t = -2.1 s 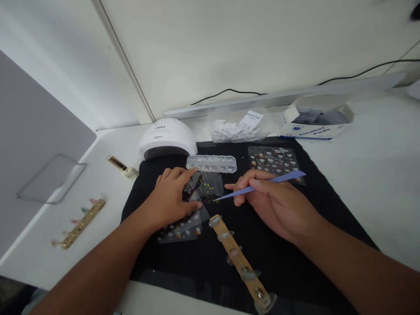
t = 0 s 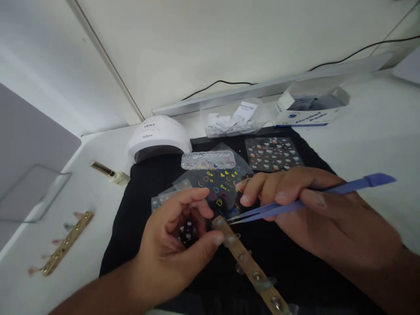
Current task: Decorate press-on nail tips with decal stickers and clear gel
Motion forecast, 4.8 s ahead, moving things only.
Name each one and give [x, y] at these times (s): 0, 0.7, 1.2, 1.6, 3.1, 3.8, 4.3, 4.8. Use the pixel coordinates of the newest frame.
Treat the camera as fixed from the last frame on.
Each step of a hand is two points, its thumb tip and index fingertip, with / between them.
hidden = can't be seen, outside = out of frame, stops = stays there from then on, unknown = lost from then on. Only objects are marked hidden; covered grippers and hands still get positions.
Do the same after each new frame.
purple tweezers: [312, 199] [325, 208] [331, 221] [331, 224] [294, 230] [297, 233] stops
left hand: [220, 234]/[212, 192] [212, 230]/[212, 199] [208, 226]/[206, 198] [208, 223]/[214, 200] [201, 211]/[208, 202] [202, 218]/[210, 214] [205, 221]/[214, 213] [207, 221]/[215, 204]
right hand: [312, 190]/[289, 204] [315, 200]/[288, 215] [323, 222]/[287, 233] [316, 218]/[283, 228] [287, 233]/[264, 227] [296, 239]/[266, 237] [302, 240]/[275, 235] unknown

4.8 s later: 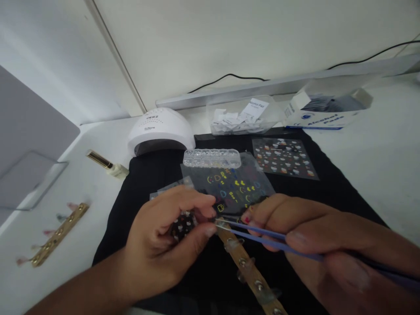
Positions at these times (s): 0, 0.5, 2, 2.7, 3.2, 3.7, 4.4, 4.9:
purple tweezers: [324, 250] [322, 252] hidden hidden hidden [307, 252] [309, 239] [309, 234]
clear sticker sheet with neon decals: [231, 186] [230, 193] [232, 196] [235, 200] [234, 200] [228, 197] [221, 196] [221, 198]
left hand: [211, 224]/[222, 207] [211, 225]/[222, 210] [205, 220]/[213, 217] [205, 226]/[217, 225] [207, 227]/[218, 226] [209, 227]/[218, 219] [212, 225]/[214, 212] [212, 224]/[215, 212]

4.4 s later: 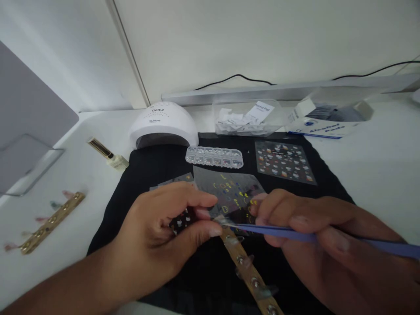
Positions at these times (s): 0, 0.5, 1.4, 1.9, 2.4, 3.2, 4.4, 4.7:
purple tweezers: [325, 239] [324, 235] [335, 233] [331, 237] [334, 247] [330, 234] [362, 239] [365, 241]
clear sticker sheet with neon decals: [231, 193] [230, 195] [227, 195] [230, 193] [231, 193] [230, 195] [226, 191] [206, 179]
left hand: [218, 221]/[222, 208] [217, 220]/[223, 208] [215, 221]/[218, 209] [217, 222]/[220, 209] [218, 222]/[221, 209] [217, 220]/[220, 209] [206, 210]/[212, 198] [196, 192]/[196, 181]
right hand: [334, 220]/[302, 234] [330, 219]/[304, 227] [321, 217]/[300, 222] [331, 219]/[305, 227] [324, 228]/[294, 233] [309, 218]/[288, 219] [337, 216]/[317, 219] [336, 222]/[307, 225]

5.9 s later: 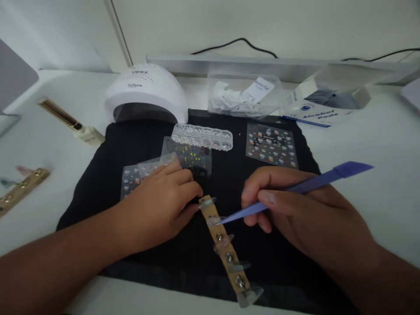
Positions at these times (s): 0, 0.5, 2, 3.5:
purple tweezers: [294, 192] [286, 191] [278, 199] [268, 197]
left hand: [195, 200]/[199, 201] [192, 198]/[195, 204] [192, 251]/[188, 272] [192, 242]/[200, 262]
right hand: [246, 191]/[245, 203] [240, 191]/[242, 202] [235, 205]/[244, 221] [239, 204]/[237, 213]

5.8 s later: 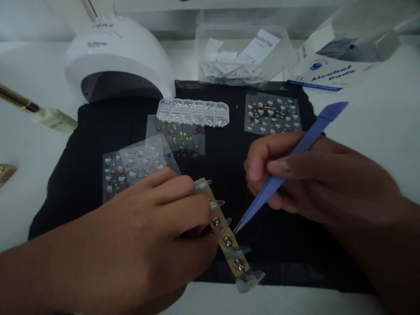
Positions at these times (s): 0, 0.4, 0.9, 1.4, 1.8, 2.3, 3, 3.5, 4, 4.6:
purple tweezers: [291, 162] [304, 155] [315, 150] [327, 145] [329, 125] [314, 128] [298, 135] hidden hidden hidden
clear sticker sheet with neon decals: [176, 136] [176, 136] [176, 136] [176, 136] [176, 136] [176, 136] [215, 132] [248, 103] [225, 129] [240, 132]
left hand: [181, 236]/[203, 251] [186, 242]/[206, 254] [184, 236]/[197, 249] [171, 194]/[191, 195] [163, 143]/[151, 116] [175, 151]/[181, 127] [173, 151]/[181, 118] [196, 185]/[191, 114] [199, 188]/[214, 157] [208, 209]/[230, 162]
right hand: [257, 169]/[257, 176] [273, 152]/[273, 160] [274, 147]/[282, 159] [306, 136]/[290, 157] [298, 115]/[288, 137] [274, 120]/[270, 137] [269, 122]/[268, 142] unknown

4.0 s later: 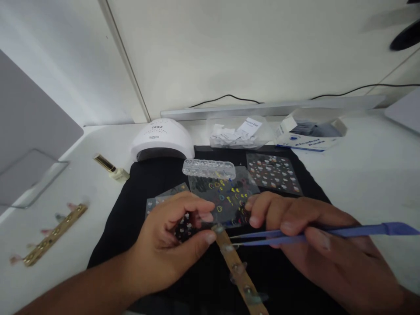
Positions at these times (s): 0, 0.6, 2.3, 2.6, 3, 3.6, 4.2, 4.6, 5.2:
purple tweezers: [322, 234] [317, 254] [305, 265] [298, 258] [295, 276] [315, 269] [319, 272] [320, 271] hidden
clear sticker sheet with neon decals: [224, 196] [232, 198] [233, 205] [231, 201] [231, 205] [233, 206] [234, 209] stops
left hand: [213, 233]/[219, 213] [220, 249]/[227, 217] [218, 248]/[218, 240] [210, 243]/[219, 236] [210, 243]/[223, 232] [218, 243]/[226, 240] [216, 248]/[227, 250] [214, 250]/[219, 260] [210, 251]/[221, 261]
right hand: [311, 225]/[288, 234] [318, 244]/[290, 245] [314, 277]/[284, 264] [307, 268]/[286, 269] unknown

